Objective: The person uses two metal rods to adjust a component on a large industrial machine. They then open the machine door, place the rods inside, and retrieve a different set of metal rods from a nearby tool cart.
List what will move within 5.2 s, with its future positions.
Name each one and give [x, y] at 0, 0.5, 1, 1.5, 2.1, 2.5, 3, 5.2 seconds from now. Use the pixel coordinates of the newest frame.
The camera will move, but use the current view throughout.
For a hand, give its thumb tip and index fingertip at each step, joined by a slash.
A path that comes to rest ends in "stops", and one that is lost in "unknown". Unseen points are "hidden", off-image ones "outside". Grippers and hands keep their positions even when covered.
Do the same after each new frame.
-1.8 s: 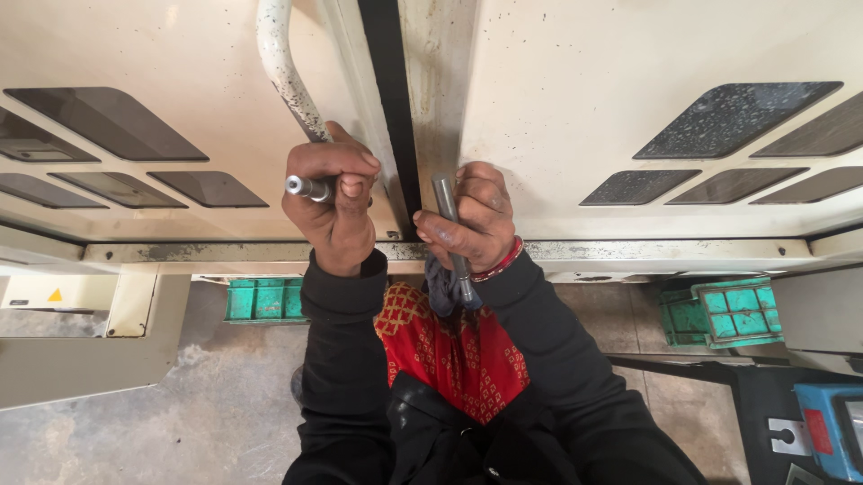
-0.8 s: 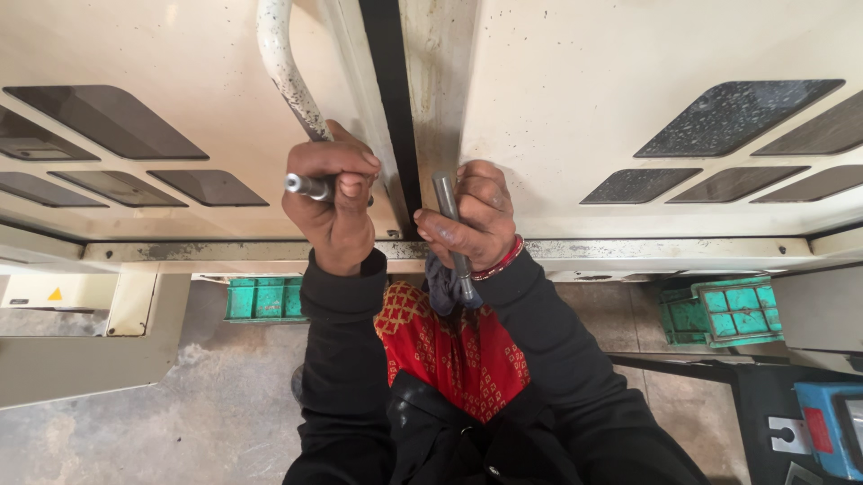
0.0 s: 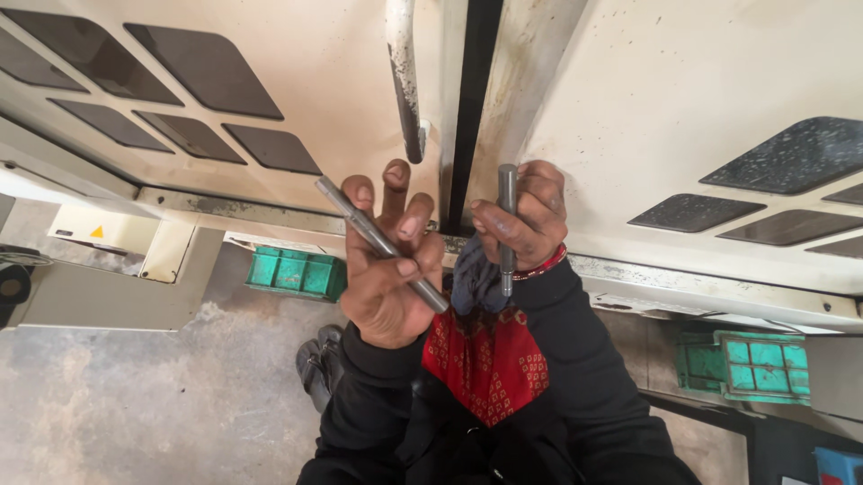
steel rod with stepped tip: [382, 244] [411, 248] [420, 259] [420, 266] [431, 282] [444, 281] [454, 284] hidden
steel rod with stepped tip: [507, 229] [507, 229] [507, 230] [507, 227] [509, 227] [507, 227] [508, 227] [421, 295]
cream sliding machine door with white handle: [276, 101] [276, 101] [276, 101] [276, 101] [276, 101] [276, 101] [276, 101] [11, 141]
left hand: [414, 270]/[363, 202] [455, 250]/[408, 212] [456, 282]/[417, 234] [466, 271]/[425, 246] [473, 265]/[450, 263] [492, 259]/[462, 262] [479, 267]/[473, 268] [94, 190]/[99, 168]
right hand: [470, 207]/[474, 208] [470, 206]/[473, 207] [473, 201]/[475, 208] [471, 205]/[473, 205] [471, 207]/[478, 204] [463, 223]/[474, 202] [465, 213]/[477, 204] [409, 295]/[421, 278]

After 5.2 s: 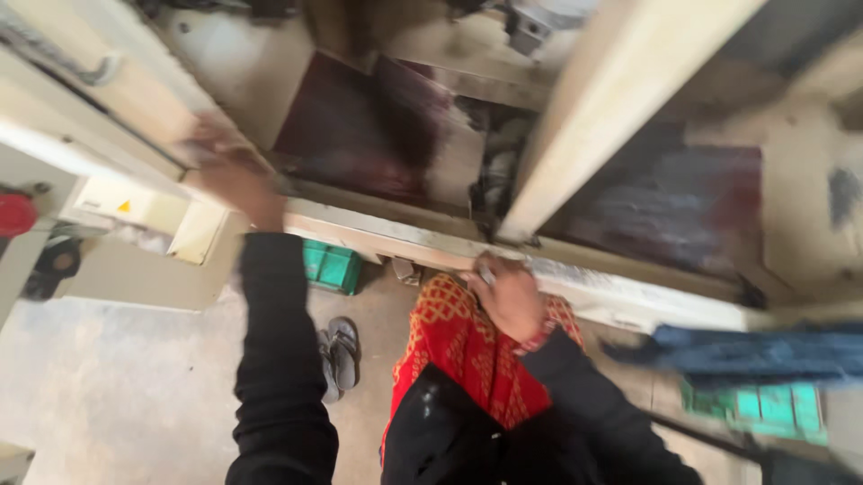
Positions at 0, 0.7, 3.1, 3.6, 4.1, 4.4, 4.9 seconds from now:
steel rod with stepped tip: hidden [296, 20] [356, 130] [353, 148] [681, 262] [753, 266] [770, 267]
steel rod with stepped tip: [483, 273] [446, 224] hidden hidden hidden hidden hidden
shiny machined steel rod: hidden hidden [355, 150] [350, 159] [672, 247] [793, 176] [816, 128]
cream sliding machine door with white handle: [128, 74] [200, 119] stops
left hand: [199, 130]/[203, 111] [319, 49]/[316, 53] [360, 154]/[349, 122] [355, 152]/[349, 133] [685, 268]/[686, 226] [847, 140]/[835, 159] [862, 91]/outside
right hand: [471, 272]/[484, 258] [465, 239]/[453, 216] unknown

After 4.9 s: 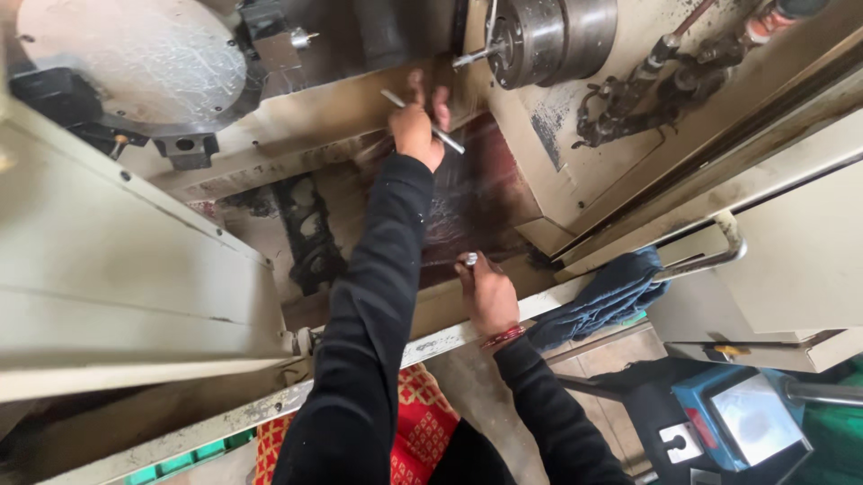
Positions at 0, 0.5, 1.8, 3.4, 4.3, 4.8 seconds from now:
steel rod with stepped tip: [471, 261] [465, 270] [443, 200] hidden hidden hidden
shiny machined steel rod: [423, 121] [447, 113] [402, 357] [401, 349] [404, 347] [406, 339]
shiny machined steel rod: [475, 57] [475, 66] [413, 342] [412, 340] stops
left hand: [422, 78]/[433, 82] [458, 67]/[461, 68] [404, 357]/[398, 343] [399, 353]/[394, 332] [403, 352]/[397, 332] [404, 343]/[398, 324]
right hand: [458, 267]/[464, 261] [456, 274]/[466, 268] [455, 202]/[464, 181] unknown

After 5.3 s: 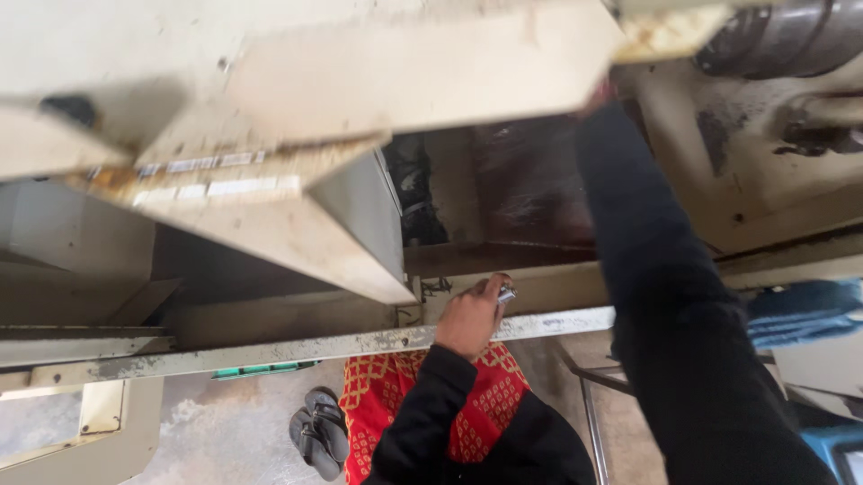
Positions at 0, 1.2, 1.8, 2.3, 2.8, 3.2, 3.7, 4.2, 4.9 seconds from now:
shiny machined steel rod: [504, 298] [457, 363] outside outside outside [33, 397] [310, 311] [345, 363] [583, 397]
shiny machined steel rod: [504, 291] [460, 350] outside outside outside [10, 383] [312, 299] [354, 352] [656, 410]
cream sliding machine door with white handle: [81, 345] [81, 345] [81, 345] [81, 345] outside outside [152, 354] [245, 303] hidden
cream sliding machine door with speckled windows: [796, 267] [659, 257] [546, 255] [540, 263] [548, 226] [572, 203] [622, 232] [559, 223] [613, 215]
blue cloth rag: [802, 314] [591, 349] [504, 347] [483, 367] [459, 358] [461, 328] [489, 327] [571, 334] [571, 334]
left hand: [504, 301]/[503, 282] [474, 351]/[468, 344] outside outside outside [47, 364]/outside [326, 314]/[322, 289] [364, 333]/[327, 297] [585, 395]/[590, 385]
right hand: [615, 26]/outside [656, 281]/[714, 272] [541, 260]/[590, 255] [496, 278]/[546, 281] [449, 278]/[496, 264] [435, 305]/[474, 289] [457, 308]/[460, 282] [466, 344]/[487, 306] [658, 446]/[661, 439]

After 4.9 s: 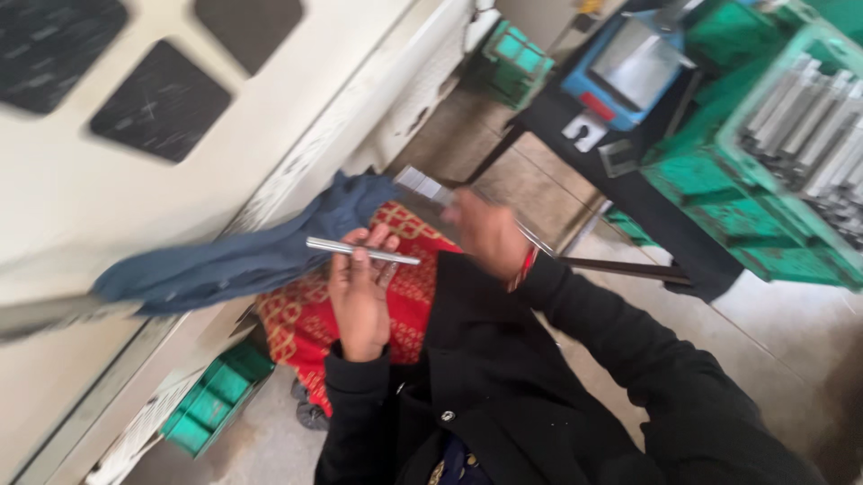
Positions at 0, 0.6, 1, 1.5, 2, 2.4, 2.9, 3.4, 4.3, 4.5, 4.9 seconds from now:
shiny machined steel rod: [363, 252] [391, 246] [374, 253] [372, 255] [363, 261] [362, 265] [362, 264] [363, 265] [409, 257] [374, 266] [358, 276]
shiny machined steel rod: [434, 193] [670, 60] [670, 54] [669, 61] [673, 57] [682, 47] [689, 42] [687, 36] [646, 57] [636, 62] [663, 55]
left hand: [358, 251]/[364, 235] [380, 242]/[390, 226] [363, 249]/[371, 234] [360, 251]/[370, 236] [352, 256]/[362, 239] [350, 260]/[359, 240] [349, 259]/[360, 241] [350, 259]/[361, 241] [400, 244]/[411, 227] [364, 249]/[373, 231] [347, 260]/[355, 245]
right hand: [458, 216]/[459, 206] [639, 77]/[650, 64] [634, 79]/[649, 71] [633, 83]/[649, 74] [634, 84]/[650, 78] [641, 76]/[661, 70] [645, 72]/[665, 66] [644, 61]/[674, 45] [475, 204]/[485, 191] [611, 80]/[611, 77] [632, 78]/[644, 68]

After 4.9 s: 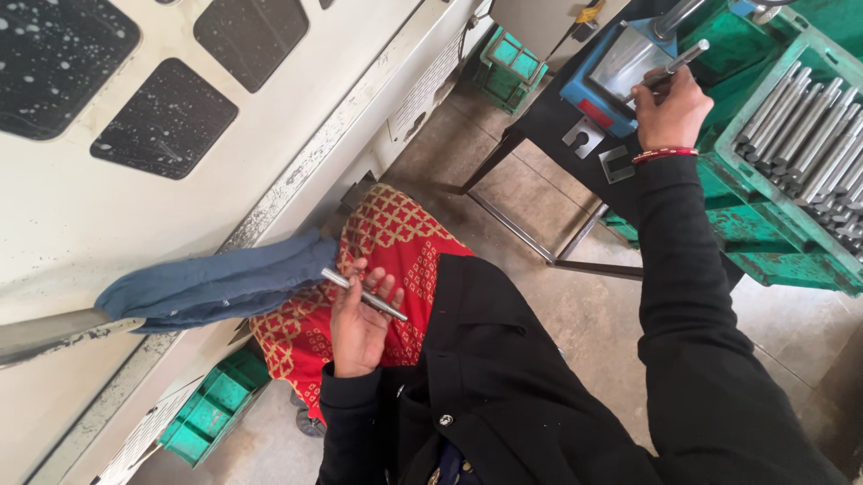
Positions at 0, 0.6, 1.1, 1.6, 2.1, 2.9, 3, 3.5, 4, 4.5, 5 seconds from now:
shiny machined steel rod: [364, 295] [360, 295] [361, 297] [363, 298] [364, 293] [379, 278] [376, 279] [376, 281] [374, 289] [356, 304] [312, 353]
shiny machined steel rod: [670, 69] [674, 64] [691, 49] [694, 43] [595, 110] [582, 151] [581, 153] [581, 133] [581, 110] [365, 252] [327, 331]
slotted metal snap gauge: [583, 136] [583, 136] [583, 136] [583, 136] [583, 136] [583, 136] [583, 136] [570, 135] [558, 134] [342, 304] [271, 394]
left hand: [352, 280]/[360, 265] [347, 280]/[355, 267] [348, 281]/[357, 268] [351, 281]/[359, 268] [352, 277]/[360, 263] [368, 264]/[378, 248] [366, 265]/[374, 250] [364, 268]/[374, 251] [365, 274]/[374, 257] [341, 299]/[350, 274] [269, 384]/[276, 364]
right hand: [638, 92]/[651, 82] [636, 91]/[653, 82] [649, 79]/[670, 65] [651, 74]/[674, 57] [588, 116]/[586, 120] [570, 172]/[595, 146] [573, 175]/[594, 151] [582, 155]/[594, 138] [567, 126]/[574, 127] [365, 279]/[360, 266] [334, 355]/[323, 343]

